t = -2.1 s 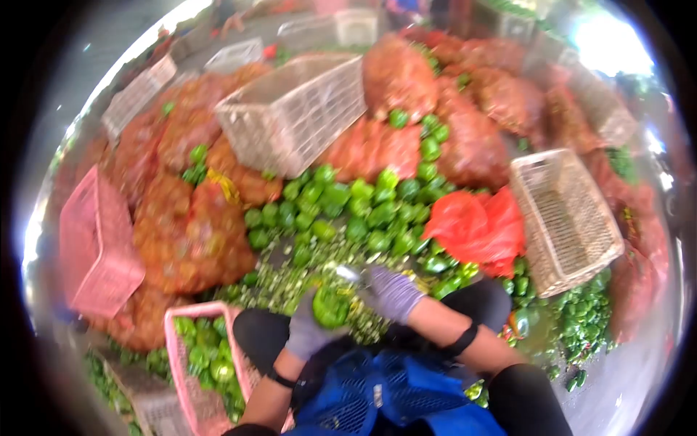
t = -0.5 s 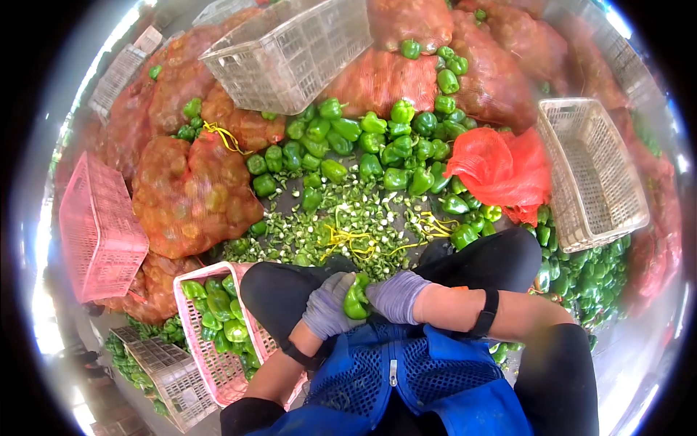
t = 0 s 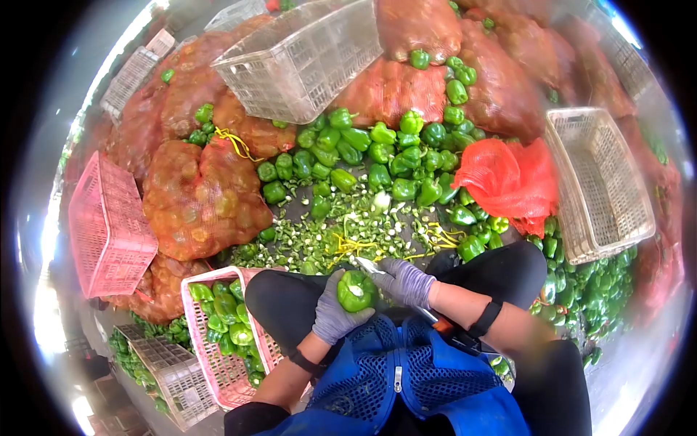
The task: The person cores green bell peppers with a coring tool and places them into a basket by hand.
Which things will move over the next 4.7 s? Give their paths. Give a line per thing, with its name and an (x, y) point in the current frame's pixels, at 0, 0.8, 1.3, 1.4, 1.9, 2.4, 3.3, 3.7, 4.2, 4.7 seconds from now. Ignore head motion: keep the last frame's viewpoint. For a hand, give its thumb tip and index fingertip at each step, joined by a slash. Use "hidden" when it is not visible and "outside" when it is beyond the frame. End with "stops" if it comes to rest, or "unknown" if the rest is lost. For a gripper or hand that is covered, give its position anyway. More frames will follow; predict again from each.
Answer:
metal coring tool with orange handle: (374, 269) (422, 213) (431, 175) (432, 166) (439, 176) (430, 173) (389, 250) (391, 268) (390, 246) (395, 210)
green bell pepper: (356, 291) (236, 358) hidden hidden hidden hidden hidden hidden hidden hidden
green bell pepper: (378, 178) (378, 178) (378, 178) (378, 178) (385, 180) (379, 183) (369, 240) (361, 261) (365, 244) (355, 283)
left hand: (370, 311)/(343, 271) (244, 357)/(228, 360) (217, 308)/(212, 304) (234, 260)/(226, 248) (377, 174)/(386, 170) (379, 187)/(375, 169) (372, 247)/(361, 214) (364, 295)/(359, 236) (383, 262)/(358, 229) (357, 311)/(324, 264)
right hand: (373, 280)/(378, 282) (417, 226)/(415, 218) (425, 185)/(427, 187) (426, 176)/(428, 179) (434, 182)/(439, 177) (427, 180)/(430, 178) (390, 264)/(395, 250) (393, 285)/(399, 273) (385, 257)/(386, 264) (393, 228)/(394, 215)

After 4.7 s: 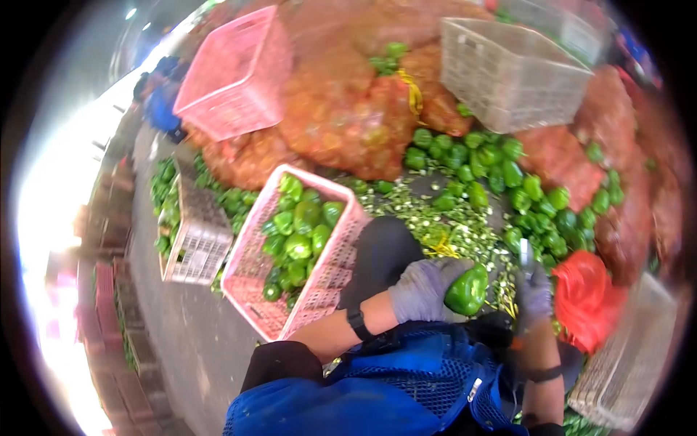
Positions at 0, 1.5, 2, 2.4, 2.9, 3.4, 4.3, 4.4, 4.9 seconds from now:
metal coring tool with orange handle: (526, 258) (579, 261) (580, 278) (575, 287) (522, 304) (512, 322) (487, 332) (485, 337) (525, 303)
green bell pepper: hidden hidden (554, 261) (573, 280) (501, 286) (497, 308) (484, 322) (486, 324) (489, 277)
left hand: (456, 314)/(463, 258) (516, 267)/(531, 252) (544, 272)/(553, 258) (555, 295)/(571, 266) (488, 313)/(505, 259) (480, 323)/(510, 287) (470, 330)/(494, 306) (473, 329)/(497, 305) (481, 294)/(485, 251)
right hand: (516, 270)/(521, 261) (573, 265)/(577, 262) (574, 281)/(577, 283) (571, 286)/(571, 279) (508, 317)/(515, 309) (512, 345)/(526, 325) (480, 348)/(486, 343) (479, 344)/(484, 341) (519, 308)/(526, 301)

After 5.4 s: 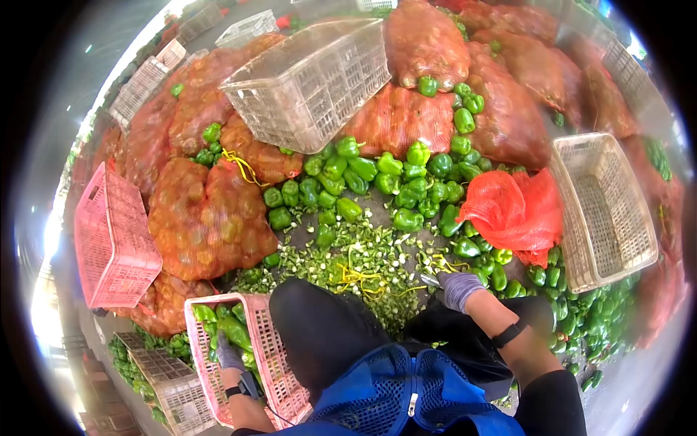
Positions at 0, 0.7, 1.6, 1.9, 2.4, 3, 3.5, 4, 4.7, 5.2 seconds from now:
metal coring tool with orange handle: (432, 281) (417, 254) (405, 237) (400, 281) (393, 314) (396, 330) (395, 287) (392, 271) (420, 264) (414, 235)
light green bell pepper: (348, 209) (348, 196) (362, 234) (372, 284) (372, 307) (379, 326) (371, 292) (344, 309) (256, 369) hidden
left hand: (222, 329)/(222, 328) (344, 208)/(357, 200) (364, 249)/(370, 220) (376, 309)/(372, 258) (375, 321)/(366, 287) (380, 341)/(376, 307) (383, 307)/(358, 286) (344, 323)/(331, 289) (266, 376)/(245, 367) (241, 349)/(227, 339)
right hand: (440, 292)/(446, 284) (420, 264)/(426, 252) (405, 254)/(405, 237) (413, 298)/(414, 277) (396, 330)/(399, 317) (397, 348)/(396, 337) (389, 290)/(392, 292) (400, 295)/(396, 278) (415, 280)/(412, 263) (411, 259)/(412, 243)

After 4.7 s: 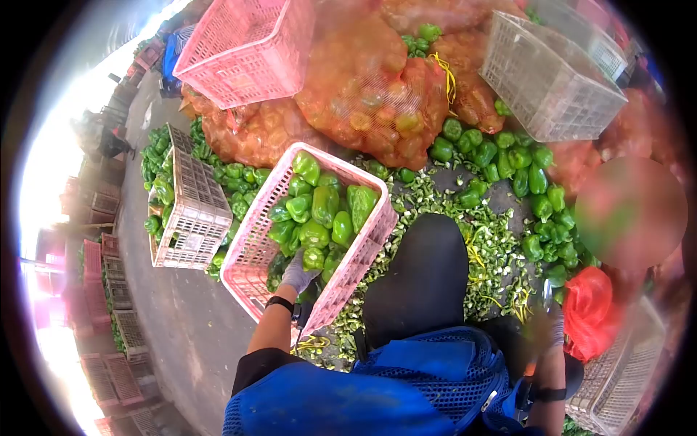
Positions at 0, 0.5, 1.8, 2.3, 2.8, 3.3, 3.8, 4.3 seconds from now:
metal coring tool with orange handle: (548, 296) (575, 277) (560, 261) (537, 311) (512, 321) (508, 314) (506, 326) (544, 305)
small green bell pepper: (470, 198) (470, 198) (553, 231) (531, 300) (505, 310) (503, 299) (500, 313) (472, 262)
left hand: (319, 273)/(302, 249) (348, 239)/(334, 216) (537, 252)/(563, 216) (518, 305)/(547, 284) (492, 319)/(519, 295) (499, 307)/(507, 281) (492, 322)/(500, 302) (478, 279)/(468, 242)
right hand: (535, 304)/(541, 290) (563, 292)/(567, 281) (559, 279)/(561, 274) (536, 330)/(539, 319) (510, 336)/(514, 323) (504, 315)/(498, 319) (504, 326)/(498, 327) (537, 301)/(538, 292)

